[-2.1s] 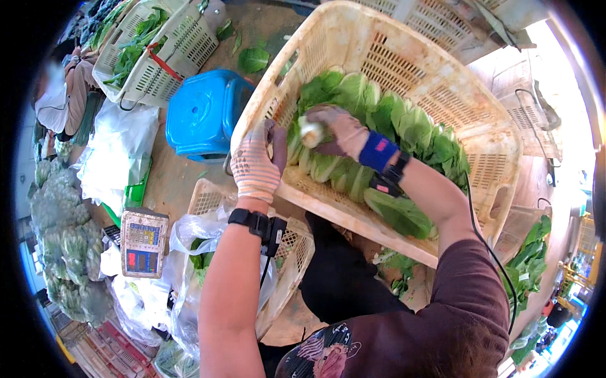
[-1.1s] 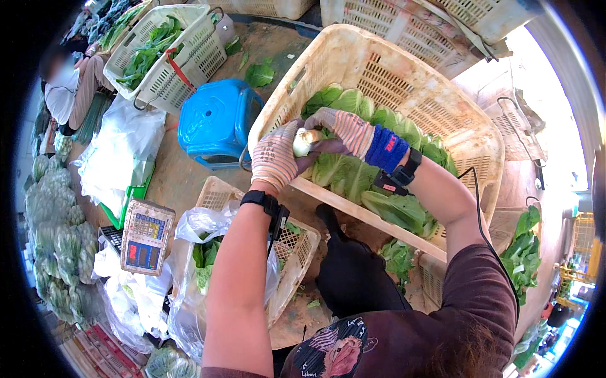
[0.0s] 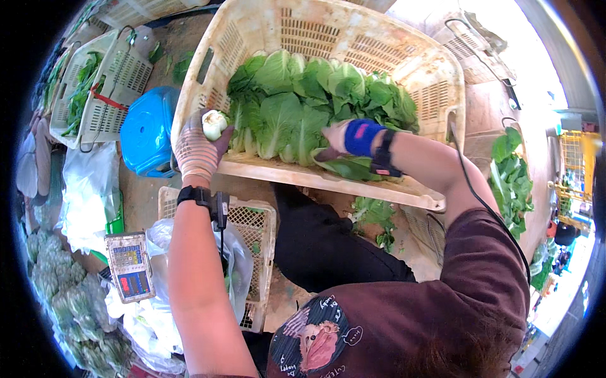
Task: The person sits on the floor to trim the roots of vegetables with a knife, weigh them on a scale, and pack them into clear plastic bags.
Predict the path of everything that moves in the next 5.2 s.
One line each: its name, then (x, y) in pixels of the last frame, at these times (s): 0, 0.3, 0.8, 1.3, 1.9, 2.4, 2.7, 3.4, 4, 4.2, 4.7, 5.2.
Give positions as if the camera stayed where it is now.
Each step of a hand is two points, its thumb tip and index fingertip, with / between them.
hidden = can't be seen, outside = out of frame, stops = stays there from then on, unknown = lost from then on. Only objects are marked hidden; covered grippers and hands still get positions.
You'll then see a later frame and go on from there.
bok choy head: (216, 125) (218, 125) (297, 154) (361, 327) (338, 354) (227, 358) (199, 356) (195, 268) hidden hidden hidden hidden
bok choy head: (348, 167) (345, 160) (367, 110) (314, 258) (319, 349) (180, 327) (177, 313) (190, 255) hidden hidden hidden hidden
bok choy head: hidden hidden hidden (381, 146) (381, 146) (381, 146) (381, 146) (381, 146) (381, 146) (381, 146) (378, 144) (446, 289)
clear plastic bag: (204, 265) (204, 265) (204, 265) (204, 265) (204, 265) (204, 265) (204, 265) (191, 286) (191, 250) (196, 266) stops
left hand: (232, 129)/(211, 112) (235, 128)/(213, 111) (308, 176)/(287, 123) (380, 318)/(287, 303) (373, 351)/(262, 316) (238, 344)/(200, 320) (183, 365)/(163, 340) (214, 246)/(200, 226) (199, 251)/(189, 239) (180, 296)/(171, 285) (203, 363)/(190, 354) (429, 301)/(450, 291)
right hand: (329, 153)/(336, 139) (331, 160)/(330, 147) (378, 151)/(388, 80) (357, 321)/(339, 202) (351, 375)/(371, 277) (205, 377)/(145, 338) (156, 276)/(116, 248) (157, 268)/(158, 266) (156, 285)/(152, 269) (203, 169)/(199, 137) (390, 136)/(398, 125) (441, 297)/(461, 268)

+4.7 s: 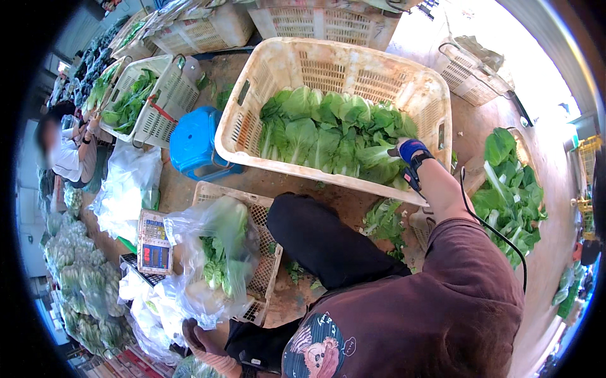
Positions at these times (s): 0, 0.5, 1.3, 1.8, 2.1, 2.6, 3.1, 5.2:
bok choy head: (381, 161) (418, 248) (435, 259) (449, 266) (456, 266) (465, 266) (475, 244) (317, 219)
knife with wooden handle: (454, 185) (454, 185) (498, 200) (463, 246) (460, 246) (473, 242) (504, 222) (450, 182)
left hand: (195, 329)/(186, 321) (405, 265)/(405, 227) (453, 241)/(453, 223) (469, 262)/(468, 237) (472, 264)/(473, 245) (481, 267)/(481, 249) (473, 250)/(477, 208) (268, 219)/(294, 193)
right hand: (390, 153)/(398, 144) (413, 255)/(426, 221) (496, 212)/(489, 210) (479, 266)/(483, 253) (476, 266)/(478, 256) (484, 263)/(487, 258) (492, 246)/(499, 227) (461, 169)/(468, 155)

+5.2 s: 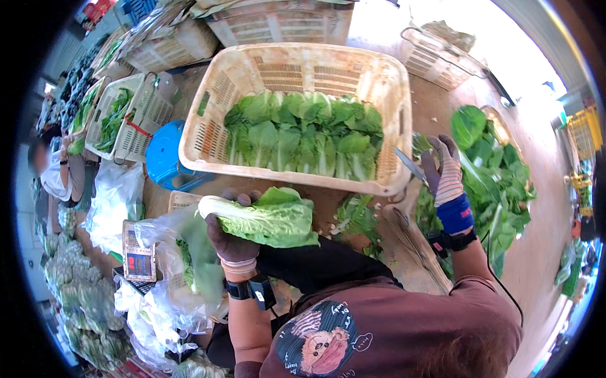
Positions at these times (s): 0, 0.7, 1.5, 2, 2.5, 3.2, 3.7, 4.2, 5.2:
bok choy head: (260, 217) (204, 212) (205, 230) (216, 255) (207, 303) (179, 277) hidden hidden hidden
bok choy head: (262, 146) (261, 144) (223, 134) (110, 243) (159, 310) (165, 281) hidden hidden hidden
large bok choy head: hidden hidden hidden hidden hidden hidden hidden (207, 104) (268, 112)
clear plastic bag: (185, 260) (185, 260) (185, 260) (185, 260) (185, 260) (204, 264) (204, 253) (202, 262) (202, 262)
left hand: (207, 218)/(231, 194) (183, 219)/(180, 210) (196, 238)/(183, 226) (234, 253)/(200, 235) (218, 299)/(169, 275) (208, 264)/(199, 241) (234, 235)/(226, 230) (159, 278)/(153, 276) (230, 151)/(222, 146)
right hand: (423, 154)/(430, 138) (252, 176)/(248, 175) (245, 141)/(232, 124) (215, 177)/(190, 136) (182, 282)/(151, 250) (164, 240)/(165, 244) (168, 266)/(173, 260) (152, 189)/(150, 177) (267, 92)/(277, 89)

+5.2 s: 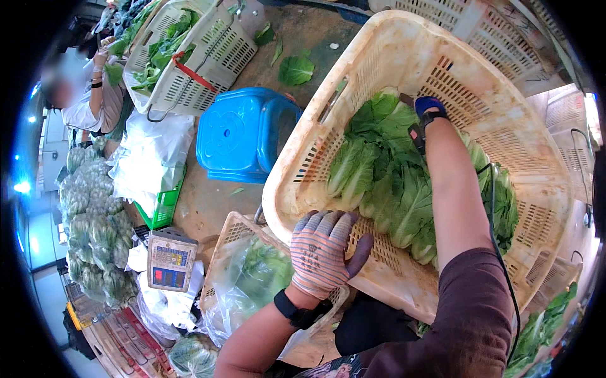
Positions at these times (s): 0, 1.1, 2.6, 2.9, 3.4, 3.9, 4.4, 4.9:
large bok choy head: (396, 121) (382, 175) outside outside outside outside outside outside
left hand: (363, 236)/(352, 218) (356, 222)/(346, 211) outside outside outside outside outside outside
right hand: (408, 96)/(418, 95) (404, 194)/(417, 158) outside (415, 376)/(416, 354) outside outside outside outside

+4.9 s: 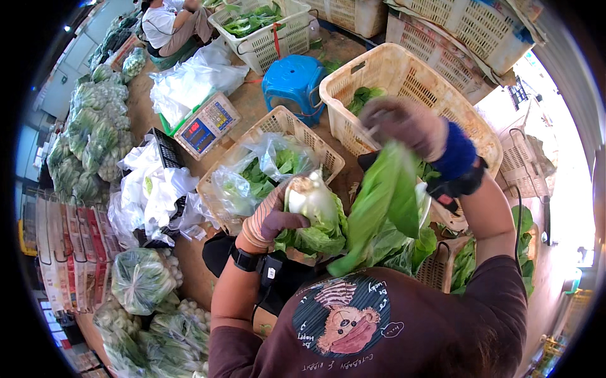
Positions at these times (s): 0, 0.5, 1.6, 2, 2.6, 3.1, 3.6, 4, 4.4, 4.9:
large bok choy head: (313, 214) (293, 189) (315, 196) (260, 189) (266, 188) (261, 206) (302, 245) (308, 234) (316, 220) (316, 179)
bok choy head: (409, 241) (409, 241) (409, 241) (409, 241) (378, 222) (354, 157) (299, 200) (291, 190) (292, 185) (341, 182)
left hand: (308, 220)/(314, 177) (257, 175)/(278, 148) (284, 167)/(303, 153) (199, 189)/(218, 149) (292, 181)/(264, 157) (296, 209)/(269, 175) (315, 273)/(308, 214) (312, 230)/(295, 180) (298, 202)/(284, 168) (237, 196)/(215, 195)
right hand: (391, 130)/(373, 123) (556, 248)/(556, 248) (346, 195)/(345, 184) (370, 229)/(351, 205) (389, 205)/(405, 178) (368, 168)/(378, 119) (315, 211)/(302, 172) (323, 257)/(294, 185) (316, 220)/(304, 172) (296, 154)/(286, 144)

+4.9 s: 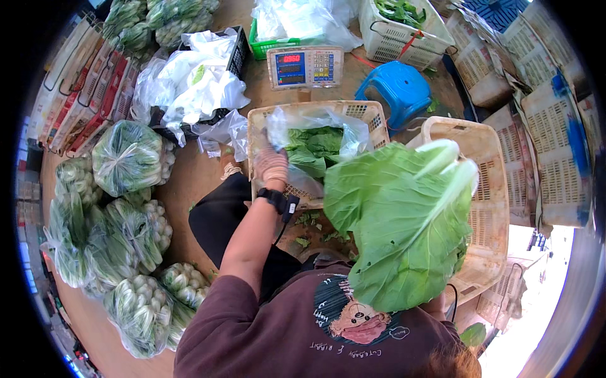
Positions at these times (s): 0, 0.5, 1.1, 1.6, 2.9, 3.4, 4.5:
large bok choy head: (388, 203) (316, 140) (292, 167) (287, 177) (299, 171) stops
bok choy head: (421, 232) (321, 119) (290, 146) hidden hidden hidden (313, 147)
clear plastic bag: (314, 146) (302, 153) (300, 154) (296, 149) (296, 149) (293, 151) (282, 157)
left hand: (287, 150)/(267, 133) (247, 168)/(253, 161) (253, 162)/(259, 152) (251, 171)/(258, 157) (232, 164)/(258, 162) (241, 166)/(260, 164) (249, 160)/(266, 154)
right hand: (393, 172)/(383, 151) (332, 138)/(343, 98) (309, 171)/(299, 159) (287, 197)/(278, 167) (274, 198)/(261, 186) (268, 203)/(263, 183) (330, 181)/(317, 150)

